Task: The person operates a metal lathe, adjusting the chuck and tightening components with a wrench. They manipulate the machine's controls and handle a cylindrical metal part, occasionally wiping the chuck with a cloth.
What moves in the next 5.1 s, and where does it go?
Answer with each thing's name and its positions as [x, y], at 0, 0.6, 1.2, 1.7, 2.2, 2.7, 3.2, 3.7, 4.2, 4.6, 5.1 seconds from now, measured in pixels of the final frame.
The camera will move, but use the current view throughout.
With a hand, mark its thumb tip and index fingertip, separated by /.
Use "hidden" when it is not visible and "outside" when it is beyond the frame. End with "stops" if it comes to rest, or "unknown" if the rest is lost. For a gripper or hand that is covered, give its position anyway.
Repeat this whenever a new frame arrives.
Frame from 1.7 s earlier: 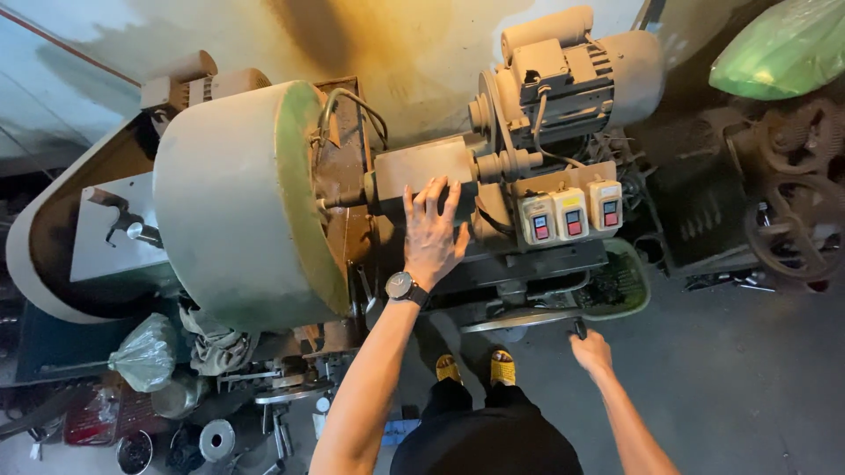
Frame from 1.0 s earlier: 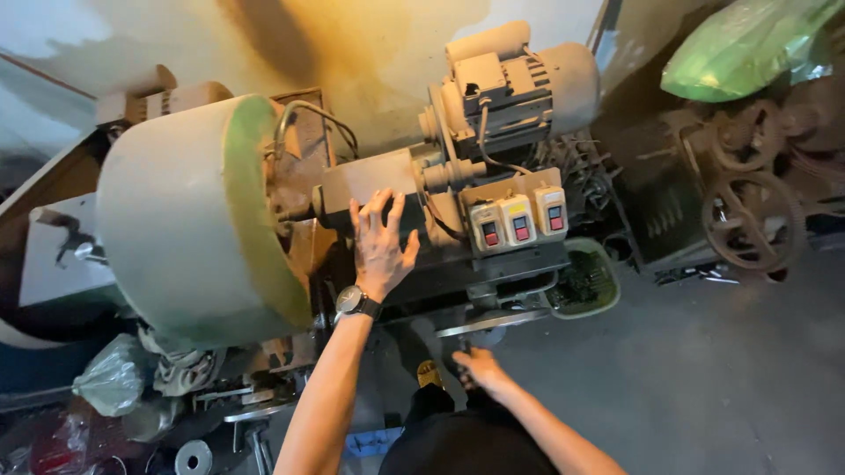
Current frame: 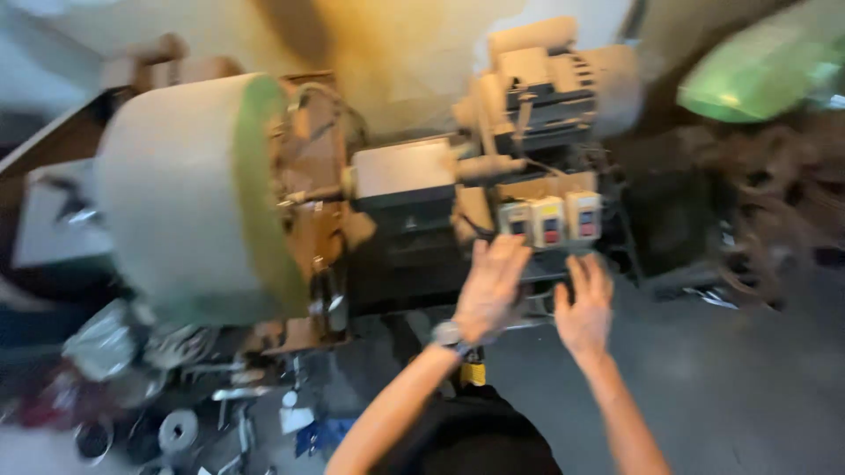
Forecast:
large spoked handwheel: [528, 321] [528, 321] [509, 353] [503, 356] [503, 365] [498, 339] stops
curved green-gray chuck guard: [195, 205] [195, 205] [195, 205] [195, 205] [195, 205] [195, 205] [195, 205] [220, 146] [282, 77] [286, 89] [286, 89]
left hand: [517, 289]/[523, 247] [523, 284]/[528, 247] [447, 350]/[442, 328] [474, 352]/[473, 334] [480, 362]/[483, 345] [450, 354]/[449, 336] [297, 331]/[242, 319] [155, 245]/[100, 222] [228, 36]/[220, 5] [259, 67]/[248, 29] [167, 305]/[155, 310]
right hand: [559, 289]/[568, 265] [558, 291]/[563, 251] [517, 382]/[528, 372] [454, 395]/[452, 391] [461, 374]/[472, 362] [556, 366]/[564, 368] [424, 369]/[420, 361] [355, 357]/[352, 352] [364, 323]/[361, 319] [369, 312]/[365, 308] [391, 337]/[389, 331]

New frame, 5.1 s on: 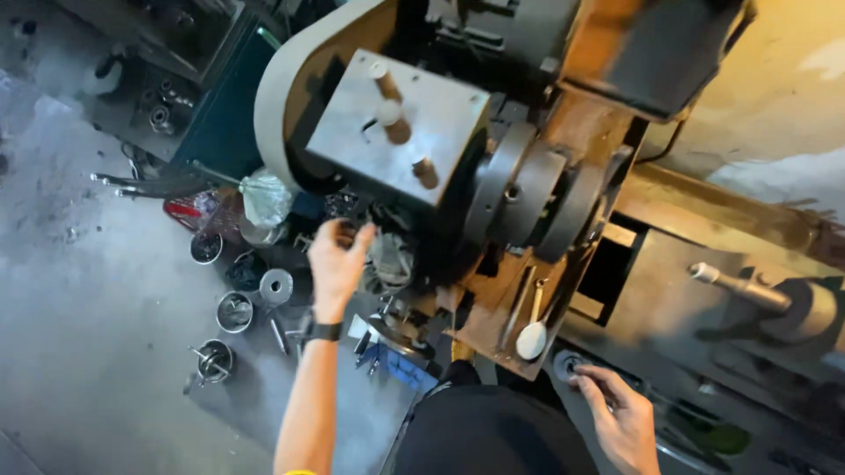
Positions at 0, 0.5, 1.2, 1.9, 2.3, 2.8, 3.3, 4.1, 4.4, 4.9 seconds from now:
gray-brown cloth rag: [387, 257] [376, 296] [629, 461] outside [726, 466] [630, 378] [570, 220] [573, 224] [587, 277] [559, 232]
round steel lathe chuck: [535, 195] [535, 195] [535, 195] [535, 195] [535, 195] [535, 195] [509, 187] [579, 173] [530, 188] [535, 182]
left hand: [368, 226]/[352, 223] [323, 283]/[347, 260] outside/[604, 436] [701, 465]/[732, 465] outside [628, 164]/[636, 160] [525, 108]/[495, 103] [529, 192]/[536, 173] [541, 108]/[529, 90] [530, 116]/[505, 113]
right hand: [583, 384]/[577, 371] [513, 379]/[513, 358] outside outside outside [651, 346]/[648, 315] [581, 243]/[600, 191] [582, 233]/[584, 203] [616, 248]/[623, 213] [570, 248]/[589, 199]

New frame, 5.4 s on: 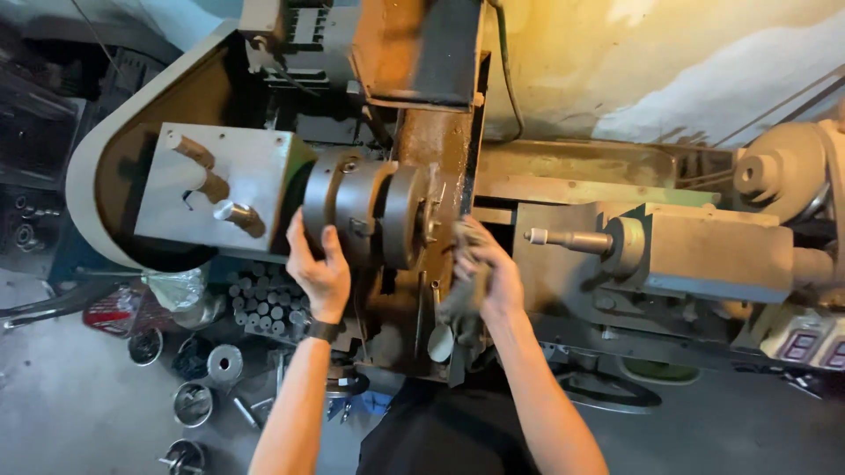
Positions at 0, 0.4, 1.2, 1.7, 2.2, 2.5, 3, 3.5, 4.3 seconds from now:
gray-brown cloth rag: [465, 284] [628, 437] [417, 406] [273, 334] [277, 293] [262, 310] stops
small cylindrical metal gear part: [230, 211] [230, 211] [230, 211] [230, 211] [249, 229] [249, 309] [418, 336] [447, 251] [441, 229]
left hand: [330, 226]/[304, 209] [467, 395]/[467, 349] [271, 447]/[290, 383] [227, 361]/[209, 331] [264, 335]/[238, 314] [276, 353]/[215, 321] [409, 355]/[409, 310] [335, 194]/[331, 169] [340, 191]/[338, 166]
right hand: [479, 254]/[468, 221] outside/[595, 432] [440, 424]/[453, 395] [241, 441]/[227, 395] [249, 248]/[223, 210] [239, 323]/[242, 296] [419, 353]/[417, 327] [448, 265]/[450, 249] [440, 244]/[446, 222]

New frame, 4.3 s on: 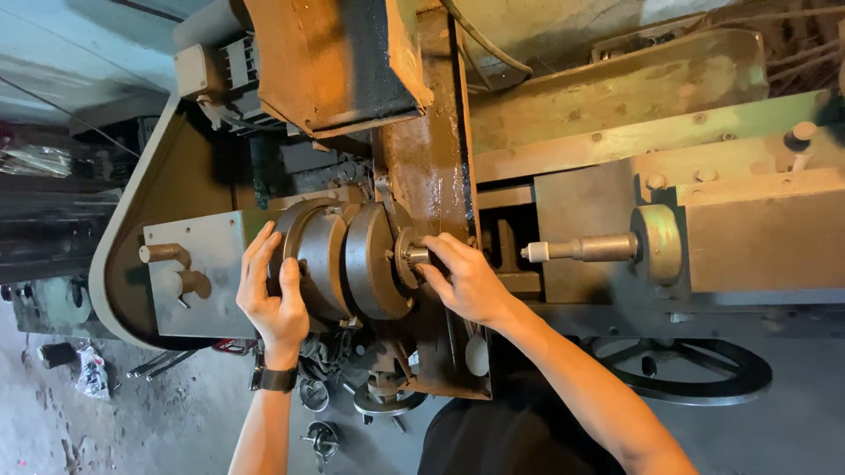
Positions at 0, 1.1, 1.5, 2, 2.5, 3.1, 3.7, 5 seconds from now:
round steel lathe chuck: [343, 261] [347, 258] [347, 254] [342, 254] [335, 261] [308, 285] [287, 299] [257, 327]
thin metal rod: [449, 323] [449, 323] [449, 323] [449, 323] [449, 323] [449, 323] [449, 323] [411, 338]
small metal wrench: [466, 310] [466, 310] [466, 310] [466, 310] [466, 310] [466, 310] [466, 296] [420, 338]
left hand: [289, 260]/[276, 235] [296, 269]/[277, 238] [295, 268]/[277, 236] [293, 267]/[274, 235] [284, 263]/[266, 235] [287, 261]/[261, 238] [290, 260]/[262, 236] [439, 206]/[443, 191]
right hand: [420, 270]/[420, 243] [423, 163]/[390, 182] [419, 160]/[378, 194] [420, 161]/[380, 186] [417, 175]/[402, 185] [469, 346]/[474, 332] [469, 331]/[491, 324] [410, 358]/[398, 340]

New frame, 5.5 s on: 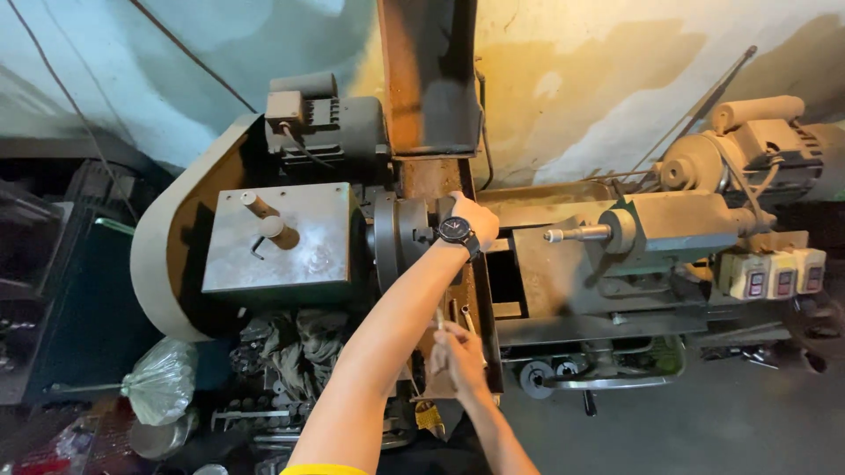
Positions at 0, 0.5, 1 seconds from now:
thin metal rod: [441, 323] [458, 343] [458, 343]
left hand: [481, 232]/[480, 229] [504, 225]/[494, 218] [368, 265]/[355, 245]
right hand: [440, 333]/[429, 326] [484, 370]/[481, 372] [493, 353]/[501, 338]

